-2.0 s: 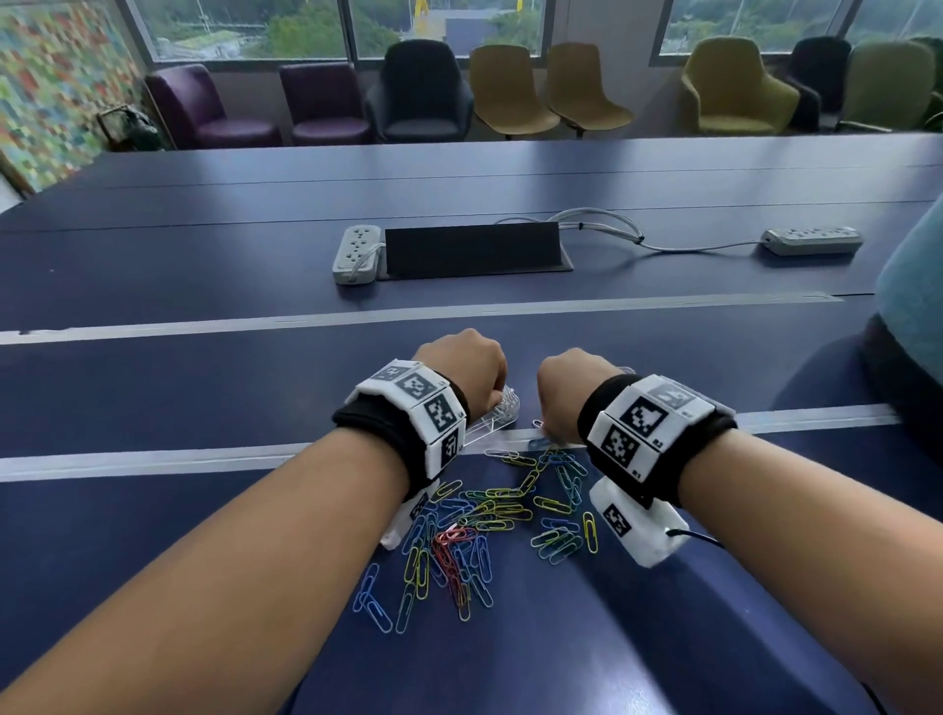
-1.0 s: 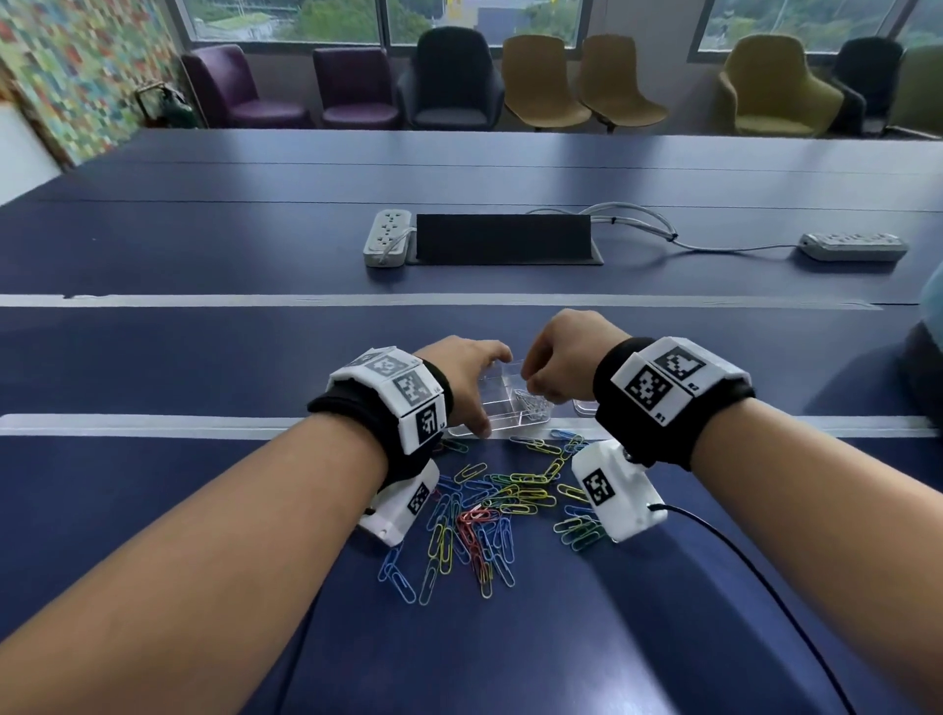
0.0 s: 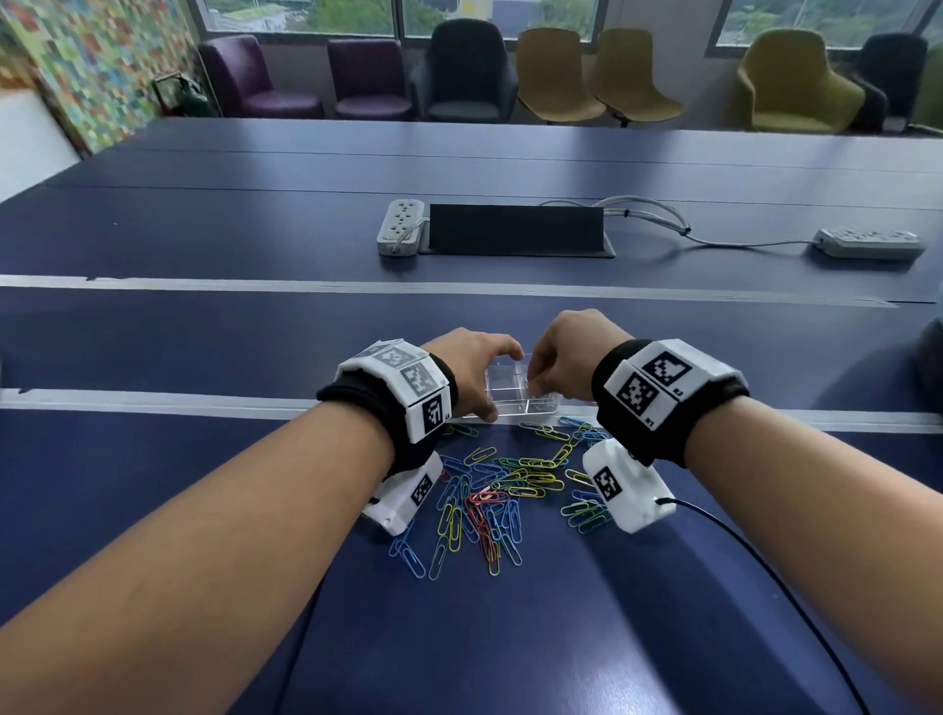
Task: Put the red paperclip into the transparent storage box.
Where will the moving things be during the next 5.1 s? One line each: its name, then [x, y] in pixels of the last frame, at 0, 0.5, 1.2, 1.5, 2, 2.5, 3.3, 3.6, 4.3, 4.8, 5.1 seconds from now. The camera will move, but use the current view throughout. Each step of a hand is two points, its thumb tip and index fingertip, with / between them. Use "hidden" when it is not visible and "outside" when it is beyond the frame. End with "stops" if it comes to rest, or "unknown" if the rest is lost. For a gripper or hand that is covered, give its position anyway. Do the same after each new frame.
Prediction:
white paperclip: hidden [409, 443] [418, 432] [423, 427] hidden hidden hidden hidden [492, 395] hidden hidden
left hand: [496, 412]/[520, 348] [443, 396]/[435, 395] [416, 421]/[415, 422] [407, 412]/[430, 424] [431, 421]/[436, 424] [450, 431]/[474, 439] [454, 423]/[482, 433] [446, 423]/[483, 421] [482, 400]/[501, 396] [511, 371]/[517, 368] [528, 365]/[531, 359]
right hand: [528, 389]/[526, 385] [525, 411]/[536, 408] [484, 441]/[462, 456] [484, 470]/[471, 490] [476, 512]/[471, 510] [483, 525]/[485, 525] [489, 496]/[488, 500] [490, 507]/[473, 501] [563, 351]/[532, 357] [532, 354]/[526, 360] [536, 363]/[539, 360]

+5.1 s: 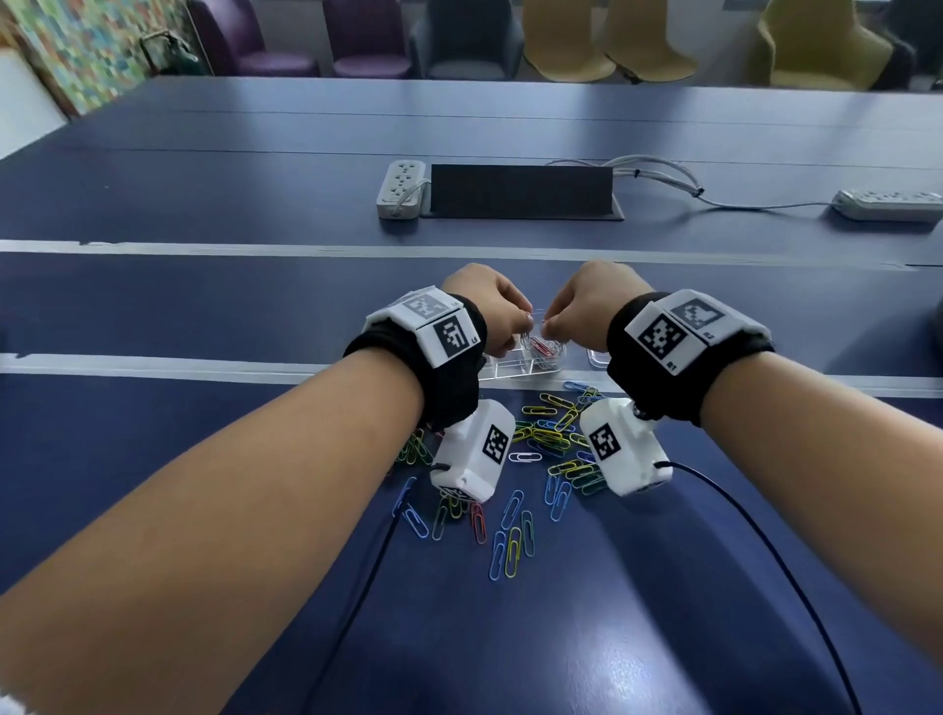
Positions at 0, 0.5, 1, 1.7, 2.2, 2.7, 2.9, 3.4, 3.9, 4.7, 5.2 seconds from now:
red paperclip: [541, 348] [544, 356] [548, 364] [531, 397] stops
left hand: [533, 328]/[536, 321] [523, 320]/[528, 316] [518, 320]/[523, 317] [548, 332]/[546, 327] [532, 335]/[555, 320] [533, 327]/[566, 308] [522, 317]/[561, 302] [519, 321]/[550, 296] [508, 315]/[523, 307] [494, 395]/[480, 394] [468, 416]/[453, 413]
right hand: [541, 326]/[544, 324] [536, 335]/[541, 332] [531, 345]/[549, 344] [576, 323]/[549, 330] [567, 334]/[549, 326] [572, 336]/[550, 330] [573, 325]/[550, 325] [561, 322]/[537, 329] [539, 352]/[518, 358] [540, 328]/[531, 332] [537, 334]/[524, 348]

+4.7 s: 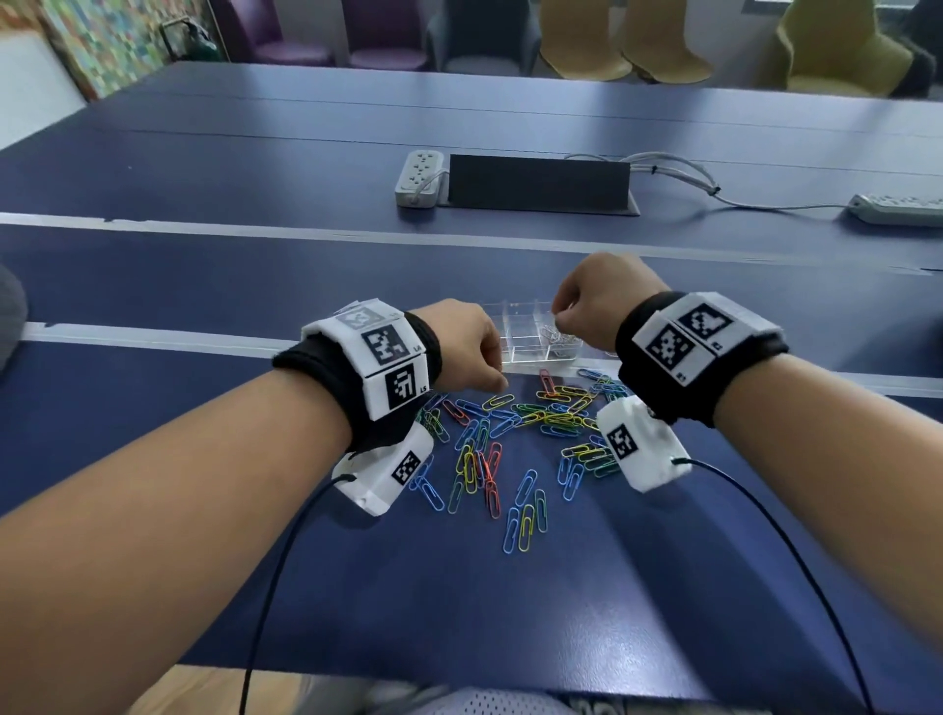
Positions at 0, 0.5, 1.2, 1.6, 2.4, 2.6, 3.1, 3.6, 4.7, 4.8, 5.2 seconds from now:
left hand: [511, 377]/[496, 376] [484, 398]/[469, 394] [437, 373]/[440, 362] [421, 365]/[388, 368] [415, 339]/[421, 356] [379, 348]/[385, 359] [383, 406]/[396, 390] [381, 404]/[385, 395] [364, 403]/[369, 388] [365, 407]/[365, 394] [369, 392]/[367, 398]
right hand: [557, 315]/[548, 319] [555, 321]/[540, 335] [512, 366]/[501, 371] [456, 362]/[461, 363] [462, 350]/[454, 362] [405, 380]/[405, 384] [388, 410]/[376, 400] [418, 374]/[421, 379] [441, 413]/[473, 407] [442, 402]/[469, 403] [486, 400]/[473, 407]

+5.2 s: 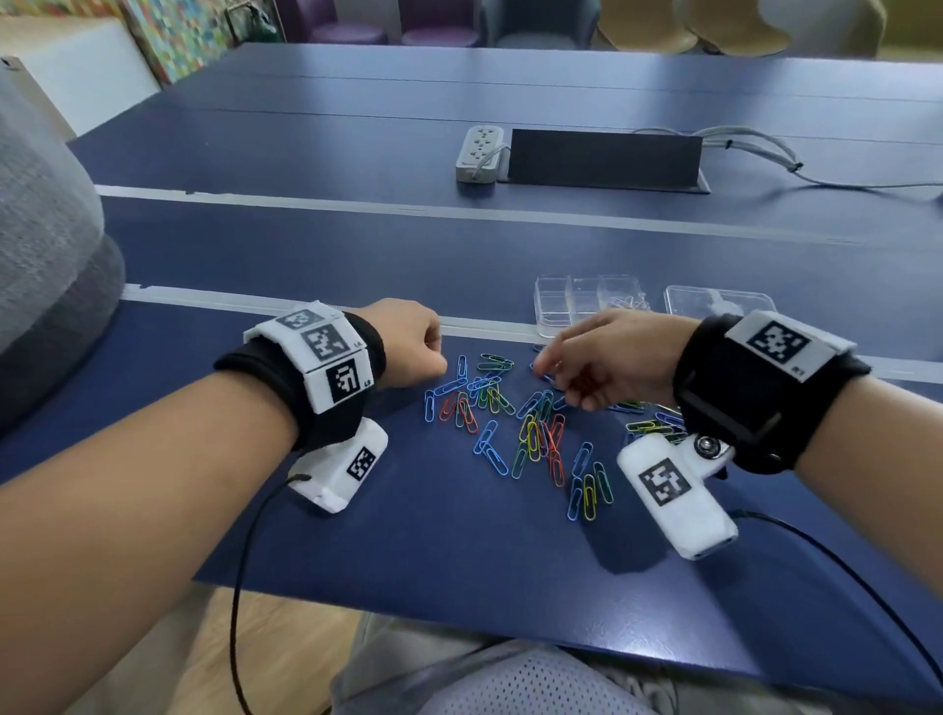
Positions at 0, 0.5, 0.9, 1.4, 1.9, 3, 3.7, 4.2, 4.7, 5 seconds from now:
red paperclip: hidden hidden [475, 432] [475, 432] [475, 432] [475, 432] [475, 432] [494, 406] [515, 379] [530, 378]
left hand: [434, 359]/[433, 364] [468, 383]/[443, 386] [447, 396]/[440, 401] [459, 367]/[467, 369] [538, 335]/[534, 335] [582, 255]/[577, 279] [519, 409]/[515, 404] [478, 424]/[473, 425] [508, 360]/[523, 362] [536, 312]/[543, 313]
right hand: [551, 371]/[539, 377] [551, 423]/[557, 416] [549, 423]/[565, 418] [563, 412]/[566, 406] [576, 286]/[557, 295] [602, 304]/[588, 316] [568, 381]/[558, 391] [552, 453]/[551, 442] [534, 426]/[548, 432] [556, 428]/[580, 423]

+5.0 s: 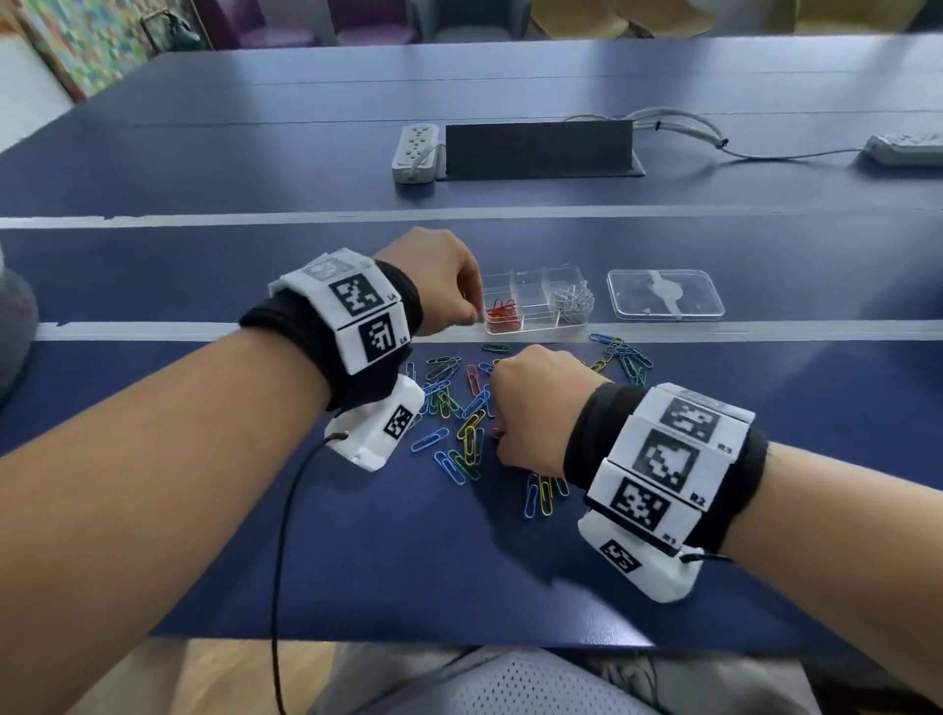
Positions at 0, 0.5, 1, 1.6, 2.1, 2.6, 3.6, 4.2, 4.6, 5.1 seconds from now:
red paperclip: [473, 379] [479, 377] [484, 375] [487, 325] [492, 348] hidden hidden hidden hidden hidden
left hand: [477, 310]/[484, 310] [480, 376]/[489, 370] [473, 356]/[488, 362] [477, 315]/[494, 320] [475, 321]/[486, 334] [471, 307]/[478, 333] [518, 371]/[518, 344] [493, 367]/[511, 361] [502, 365]/[498, 364] [513, 294]/[521, 287]
right hand: [506, 426]/[524, 419] [517, 425]/[521, 432] [466, 496]/[473, 499] [475, 470]/[459, 469] [483, 464]/[466, 465] [494, 447]/[507, 451] [492, 465]/[483, 468] [456, 464]/[451, 452] [457, 463]/[452, 451] [469, 474]/[488, 474]

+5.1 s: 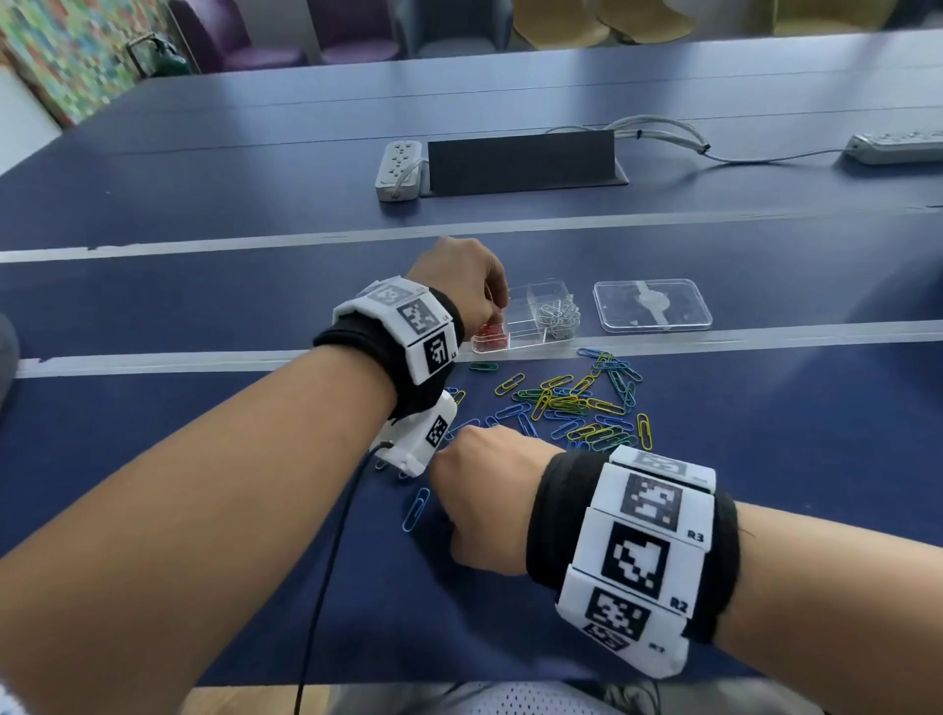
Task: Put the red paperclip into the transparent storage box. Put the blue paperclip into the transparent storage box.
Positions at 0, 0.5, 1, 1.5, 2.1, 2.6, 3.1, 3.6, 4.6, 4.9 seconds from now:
blue paperclip: hidden hidden hidden [348, 447] [348, 447] [348, 447] [348, 447] [348, 447] [393, 430] [408, 425]
left hand: [498, 313]/[507, 305] [487, 319]/[489, 320] [434, 360]/[434, 350] [395, 410]/[413, 386] [382, 402]/[409, 390] [395, 402]/[409, 390] [393, 387]/[416, 378] [390, 422]/[362, 423] [357, 445]/[335, 440] [398, 440]/[408, 422]
right hand: [458, 503]/[476, 505] [481, 523]/[466, 533] [463, 532]/[456, 533] [468, 353]/[466, 350] [476, 304]/[475, 299] [488, 295]/[471, 307] [452, 432]/[448, 427] [457, 410]/[459, 423] [507, 438]/[550, 435] [512, 438]/[552, 429]

